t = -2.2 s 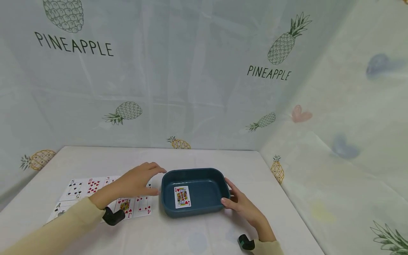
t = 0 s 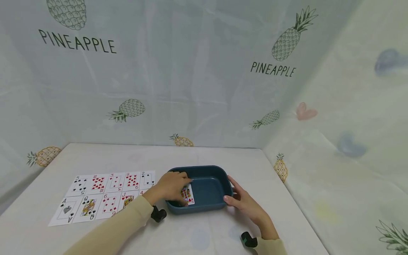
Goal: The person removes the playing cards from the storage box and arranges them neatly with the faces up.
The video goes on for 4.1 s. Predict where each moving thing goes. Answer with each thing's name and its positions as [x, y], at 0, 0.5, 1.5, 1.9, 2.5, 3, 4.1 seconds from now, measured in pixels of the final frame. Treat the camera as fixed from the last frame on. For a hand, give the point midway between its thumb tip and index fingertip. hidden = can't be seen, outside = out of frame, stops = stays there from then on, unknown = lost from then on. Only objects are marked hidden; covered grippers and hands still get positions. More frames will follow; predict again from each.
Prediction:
king of hearts playing card: [187, 193] [188, 190] [180, 179] [151, 177] [109, 181] [70, 192] [43, 212]
left hand: [191, 196] [193, 192] [184, 182] [156, 180] [113, 185] [73, 196] [42, 215]

